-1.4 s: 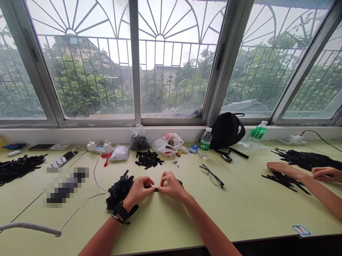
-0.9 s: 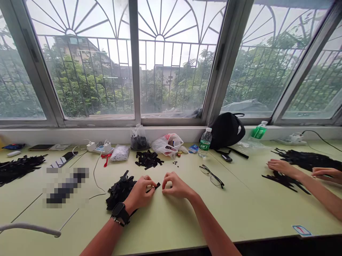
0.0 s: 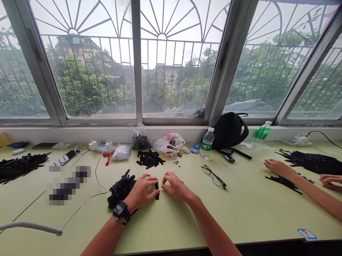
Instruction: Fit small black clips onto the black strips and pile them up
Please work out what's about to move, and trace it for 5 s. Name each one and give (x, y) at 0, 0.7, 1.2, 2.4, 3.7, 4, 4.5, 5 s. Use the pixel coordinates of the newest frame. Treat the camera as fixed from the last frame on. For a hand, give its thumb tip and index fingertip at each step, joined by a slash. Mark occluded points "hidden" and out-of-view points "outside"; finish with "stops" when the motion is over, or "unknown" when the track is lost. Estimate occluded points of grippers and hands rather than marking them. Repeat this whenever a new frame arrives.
right hand: (163, 185)/(164, 187) (161, 186)/(158, 185) (160, 187)/(157, 188) (161, 186)/(158, 187) (160, 186)/(158, 185) stops

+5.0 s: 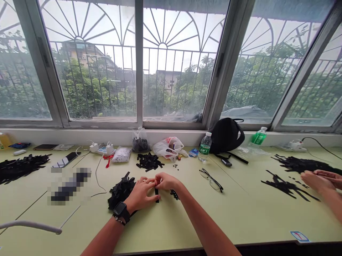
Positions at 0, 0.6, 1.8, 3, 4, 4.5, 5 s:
black fabric strip: (157, 193) (154, 185) (154, 183) (153, 179) hidden hidden hidden
black fabric strip: hidden hidden hidden hidden hidden (134, 208) (142, 208)
left hand: (161, 198)/(160, 190) (153, 189)/(157, 187) (152, 183)/(156, 184) (151, 177)/(154, 176) (152, 186)/(154, 186) (128, 206)/(134, 190) (129, 191)/(132, 188)
right hand: (159, 189)/(157, 187) (157, 187)/(156, 186) (157, 186)/(156, 186) (154, 180)/(155, 180) (154, 184)/(150, 183) (142, 215)/(135, 208) (148, 208)/(143, 210)

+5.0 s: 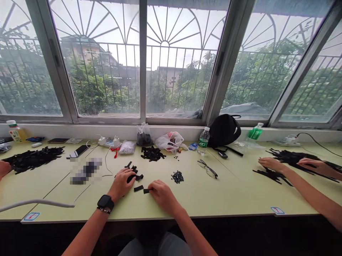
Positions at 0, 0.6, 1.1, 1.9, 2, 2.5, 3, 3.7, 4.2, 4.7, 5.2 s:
black fabric strip: (147, 191) (156, 180) (155, 182) (156, 179) (155, 183) (154, 182) (147, 188) (149, 185) (149, 185) (149, 186) (148, 183)
small black clip: hidden hidden hidden hidden hidden hidden hidden hidden hidden (174, 173) (157, 177)
left hand: (135, 178)/(137, 175) (155, 185)/(159, 176) (154, 181)/(157, 181) (151, 179)/(154, 180) (151, 180)/(154, 179) (151, 182)/(152, 185) (148, 182)/(147, 185) (152, 179)/(152, 180) (152, 179)/(154, 177) (153, 179)/(153, 177) (151, 176)/(154, 179)
right hand: (152, 191)/(148, 193) (160, 182)/(155, 179) (159, 182)/(157, 171) (161, 180)/(158, 176) (160, 180)/(157, 180) (175, 166)/(173, 167) (177, 176)/(175, 177) (174, 173)/(174, 175) (177, 175)/(175, 176) (177, 173)/(175, 173) (158, 177)/(156, 178)

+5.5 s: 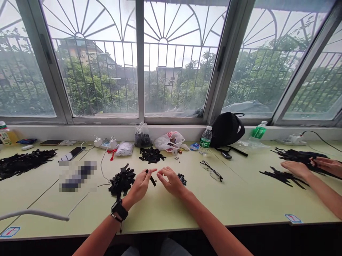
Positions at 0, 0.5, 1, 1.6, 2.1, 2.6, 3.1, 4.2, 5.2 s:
black fabric strip: (151, 178) (152, 171) (160, 188) (155, 178) (156, 180) (155, 181) (156, 179) (156, 185) (157, 185)
left hand: (153, 171)/(158, 170) (153, 167)/(153, 176) (163, 180)/(159, 184) (154, 177)/(155, 177) (153, 178)/(155, 179) (152, 180)/(156, 179) (155, 182)/(162, 183) (156, 183)/(159, 184) (158, 186)/(160, 179)
right hand: (158, 175)/(158, 178) (156, 176)/(158, 180) (159, 176)/(161, 179) (162, 179)/(163, 182) (163, 180)/(164, 182) (163, 180)/(164, 182) (178, 169)/(177, 170) (175, 177)/(174, 178) (174, 177)/(175, 178)

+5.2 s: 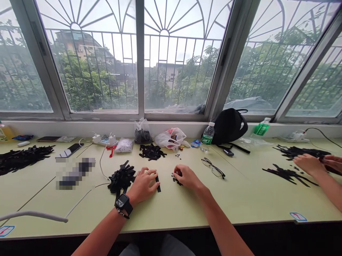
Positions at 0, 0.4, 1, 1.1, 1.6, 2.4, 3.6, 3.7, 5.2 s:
black fabric strip: (158, 183) (158, 183) (159, 183) (159, 183) (160, 184) (159, 186) (153, 175) (151, 175) hidden
small black clip: hidden (173, 174) (158, 177) (157, 178) (158, 178) hidden hidden hidden hidden
left hand: (158, 184)/(161, 177) (160, 186)/(161, 176) (161, 188)/(163, 175) (161, 188)/(163, 176) (161, 189)/(163, 177) (158, 188)/(163, 179) (154, 180)/(155, 175) (153, 178)/(153, 173) (148, 166)/(151, 168)
right hand: (175, 174)/(176, 176) (175, 173)/(176, 175) (161, 177)/(160, 179) (161, 179)/(160, 181) (162, 179)/(160, 181) (160, 184)/(155, 183) (158, 181)/(158, 182) (158, 182)/(158, 182) (146, 179)/(144, 166)

